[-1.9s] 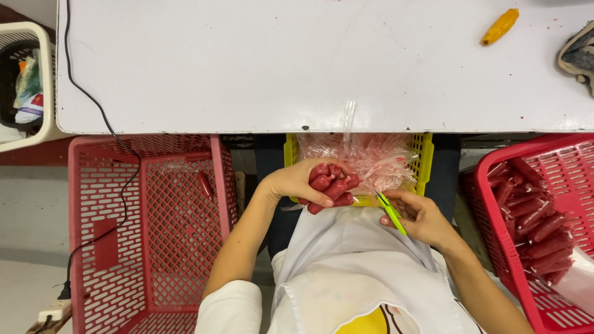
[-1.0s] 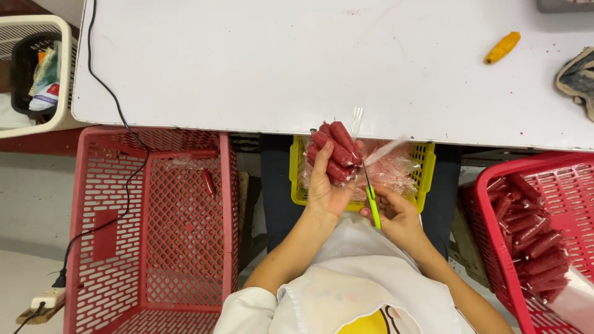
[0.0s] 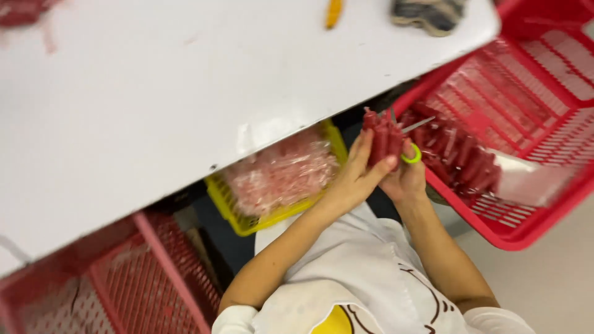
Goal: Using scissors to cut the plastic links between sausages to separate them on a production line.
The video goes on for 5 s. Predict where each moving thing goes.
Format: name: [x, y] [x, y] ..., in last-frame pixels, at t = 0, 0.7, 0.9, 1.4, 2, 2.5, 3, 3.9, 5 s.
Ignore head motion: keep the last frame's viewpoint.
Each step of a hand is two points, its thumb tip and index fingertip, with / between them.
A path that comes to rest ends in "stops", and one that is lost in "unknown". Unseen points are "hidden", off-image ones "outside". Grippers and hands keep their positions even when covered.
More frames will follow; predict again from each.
green-handled scissors: [407, 141] [475, 142] [401, 111] [216, 118] [223, 120] [226, 120] [224, 120] [228, 178] [336, 187]
small bunch of red sausages: [159, 262] [159, 262] [159, 262] [159, 262] [150, 267] [173, 262] [152, 243] [112, 315] [270, 203]
left hand: [396, 161]/[374, 129] [262, 194]/[262, 182] [197, 222]/[197, 219] [173, 262]/[163, 259] [161, 257]/[146, 256] [192, 261]/[184, 255] [169, 241]/[143, 231] [142, 293]/[129, 271] [289, 222]/[287, 176]
right hand: [407, 139]/[377, 122] [441, 130]/[457, 115] [356, 105]/[361, 99] [219, 133]/[216, 120] [228, 133]/[219, 120] [228, 132]/[221, 119] [228, 133]/[221, 119] [236, 196]/[219, 178] [348, 200]/[332, 182]

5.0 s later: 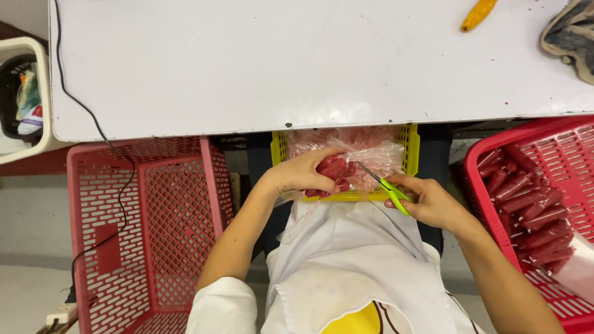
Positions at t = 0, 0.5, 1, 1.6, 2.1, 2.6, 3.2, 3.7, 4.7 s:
green-handled scissors: [387, 187] [380, 190] [379, 194] [377, 194] [364, 185] [370, 191] [365, 191] [359, 189] [386, 211]
small bunch of red sausages: [331, 173] [336, 173] [343, 179] [347, 177] [321, 162] [326, 157] [323, 154] [327, 153] [472, 163]
left hand: [337, 199]/[349, 157] [343, 196]/[353, 153] [343, 205]/[362, 142] [346, 204]/[354, 149] [331, 153]/[331, 155] [338, 152]/[327, 147] [326, 142]/[334, 140] [333, 143]/[329, 143] [484, 182]/[465, 135]
right hand: [393, 205]/[385, 181] [375, 204]/[373, 175] [372, 208]/[366, 178] [373, 207]/[371, 183] [373, 206]/[364, 176] [366, 208]/[366, 184] [360, 204]/[363, 178] [355, 208]/[357, 180] [398, 217]/[397, 209]

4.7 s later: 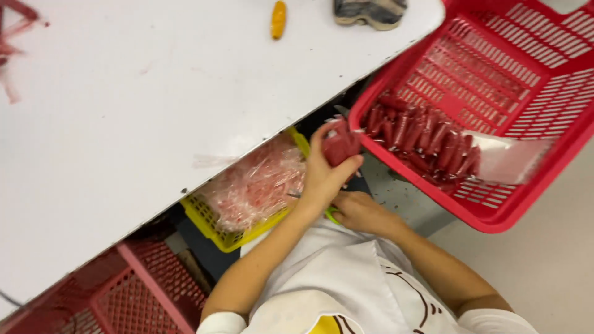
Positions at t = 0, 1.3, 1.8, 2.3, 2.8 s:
green-handled scissors: [325, 211] [288, 182] [285, 188] [279, 231] outside
yellow basket of plastic scraps: [262, 187] [262, 187] [264, 185] [245, 223] outside
left hand: [360, 153]/[326, 123] [212, 224]/[187, 219] [222, 223]/[218, 225] [176, 285]/[171, 293] outside
right hand: [331, 213]/[328, 205] [292, 194]/[278, 181] [313, 158]/[313, 134] [319, 184]/[321, 163] outside

